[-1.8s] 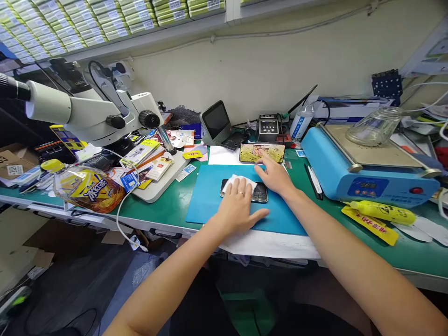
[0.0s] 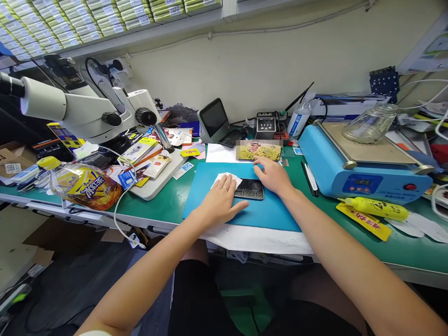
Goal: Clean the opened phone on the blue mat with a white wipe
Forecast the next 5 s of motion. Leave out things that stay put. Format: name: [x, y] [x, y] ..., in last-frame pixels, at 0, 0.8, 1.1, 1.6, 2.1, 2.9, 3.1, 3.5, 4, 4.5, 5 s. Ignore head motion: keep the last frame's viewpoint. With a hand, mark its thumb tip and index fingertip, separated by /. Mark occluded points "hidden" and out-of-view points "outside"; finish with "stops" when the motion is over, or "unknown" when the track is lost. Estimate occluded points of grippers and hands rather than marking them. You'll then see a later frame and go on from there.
white wipe: [227, 181] [238, 179] [247, 188] [247, 180] [229, 183] [237, 178] [251, 184] [226, 180] [210, 179] [211, 182] [208, 187]
black-screen smartphone: [242, 189] [242, 189] [242, 189] [242, 189] [242, 189] [242, 189] [242, 189] [242, 189] [233, 183] stops
left hand: [250, 203]/[237, 181] [265, 206]/[251, 181] [266, 221]/[257, 194] [274, 208]/[262, 184] [252, 209]/[242, 185] [264, 202]/[252, 180] [283, 216]/[269, 187] [243, 200]/[236, 181] [205, 181]/[212, 183] [210, 186]/[218, 180] [215, 186]/[222, 179]
right hand: [255, 166]/[251, 165] [255, 166]/[250, 162] [253, 165]/[250, 161] [255, 165]/[251, 164] [254, 166]/[250, 164] [254, 171]/[252, 176] [258, 170]/[258, 177] [255, 171]/[253, 177] [214, 194]/[218, 181] stops

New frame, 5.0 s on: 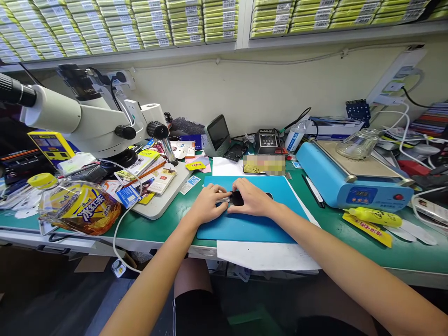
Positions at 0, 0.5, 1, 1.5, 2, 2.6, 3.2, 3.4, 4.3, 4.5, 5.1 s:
white wipe: [221, 203] hidden hidden hidden hidden hidden [224, 198] [224, 198] [248, 200] [253, 201] [269, 204]
clear glass screen panel: hidden hidden hidden hidden hidden [247, 195] [255, 183] [249, 184] stops
left hand: [227, 201]/[233, 194] [226, 200]/[231, 197] [225, 200]/[231, 198] [225, 200]/[231, 199] [225, 200]/[231, 199] [225, 199]/[230, 197] [244, 190]/[244, 174] [237, 193]/[236, 179] [267, 223]/[262, 204] [289, 235]/[273, 204] [296, 231]/[281, 200]
right hand: [226, 211]/[231, 194] [226, 213]/[229, 196] [226, 212]/[229, 196] [226, 212]/[229, 197] [225, 213]/[229, 196] [228, 208]/[228, 190] [260, 183]/[263, 175] [260, 179]/[260, 172] [262, 188]/[263, 192] [264, 187]/[263, 191] [265, 184]/[264, 189]

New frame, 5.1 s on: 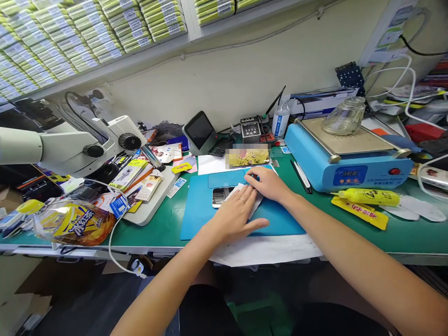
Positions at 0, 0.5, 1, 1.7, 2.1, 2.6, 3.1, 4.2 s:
white wipe: [246, 196] [254, 202] [255, 199] [251, 199] [226, 197] [229, 197] [237, 201] [242, 201]
left hand: [272, 222]/[262, 190] [270, 224]/[256, 193] [274, 218]/[256, 188] [268, 217]/[254, 189] [242, 213]/[227, 189] [245, 212]/[230, 188] [254, 217]/[242, 190] [261, 220]/[247, 193]
right hand: [245, 176]/[247, 181] [242, 170]/[242, 170] [243, 170]/[243, 171] [244, 171]/[243, 171] [243, 172]/[243, 173] [247, 170]/[247, 176] [242, 191]/[255, 198] [247, 192]/[257, 198]

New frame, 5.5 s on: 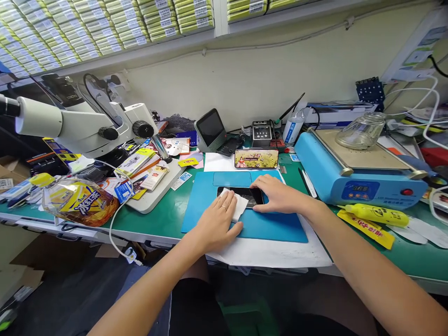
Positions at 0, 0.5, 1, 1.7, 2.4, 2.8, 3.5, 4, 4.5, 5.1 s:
white wipe: [236, 203] [238, 198] [249, 200] [243, 202] [242, 201] [242, 201] [242, 202] [242, 203] [240, 197] [254, 194]
left hand: [242, 222]/[237, 197] [249, 215]/[240, 191] [259, 220]/[251, 194] [252, 219]/[248, 197] unknown
right hand: [253, 207]/[250, 191] [247, 185]/[251, 180] [246, 179]/[250, 176] [251, 197]/[250, 182] [248, 179]/[254, 179] [247, 177]/[250, 176] [247, 177]/[249, 175] [251, 176]/[255, 176] [258, 211]/[256, 191] [259, 206]/[259, 195]

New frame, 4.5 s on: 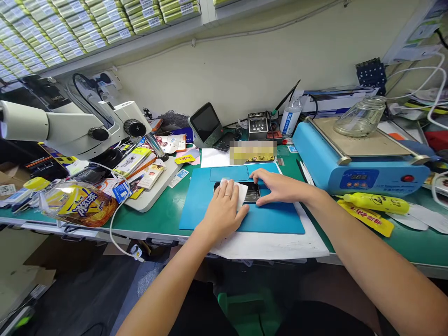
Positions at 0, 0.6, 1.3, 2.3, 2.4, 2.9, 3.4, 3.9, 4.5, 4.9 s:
white wipe: [237, 191] [251, 188] [249, 193] [234, 189] [246, 189] [228, 194] [245, 197] [250, 190] [230, 196] [256, 198]
left hand: [250, 206]/[239, 185] [270, 211]/[257, 186] [267, 220]/[254, 193] [253, 210]/[238, 182] [265, 212]/[248, 182] [243, 215]/[230, 187] [259, 221]/[248, 190] [268, 211]/[253, 183] [246, 215]/[232, 188] [270, 216]/[257, 189]
right hand: [255, 205]/[253, 185] [256, 200]/[256, 189] [257, 201]/[257, 189] [255, 186]/[259, 186] [255, 185]/[258, 186] [252, 185]/[258, 187] [252, 183]/[256, 186] [253, 182]/[251, 176] [253, 182]/[250, 180] [258, 172]/[258, 176]

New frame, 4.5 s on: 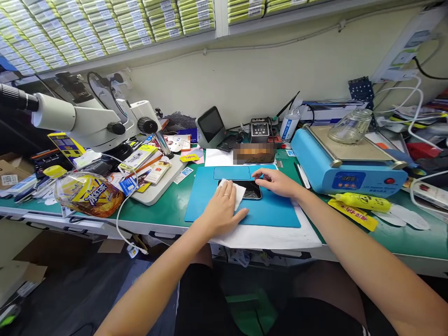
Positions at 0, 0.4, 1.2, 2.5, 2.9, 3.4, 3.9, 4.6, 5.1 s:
white wipe: [234, 192] [258, 195] [245, 192] [240, 193] [243, 191] [249, 191] [256, 191] [247, 190] [259, 191]
left hand: [248, 209]/[235, 185] [270, 211]/[258, 187] [258, 210]/[248, 187] [252, 210]/[244, 187] [256, 208]/[248, 185] [263, 206]/[255, 185] [268, 207]/[262, 187] [260, 206]/[252, 186] [273, 206]/[264, 185]
right hand: [255, 180]/[252, 178] [259, 171]/[260, 175] [235, 167]/[237, 167] [263, 166]/[261, 169] [264, 165]/[262, 170] [260, 169]/[254, 169] [264, 167]/[258, 161] [271, 167]/[264, 163] [266, 168]/[259, 164]

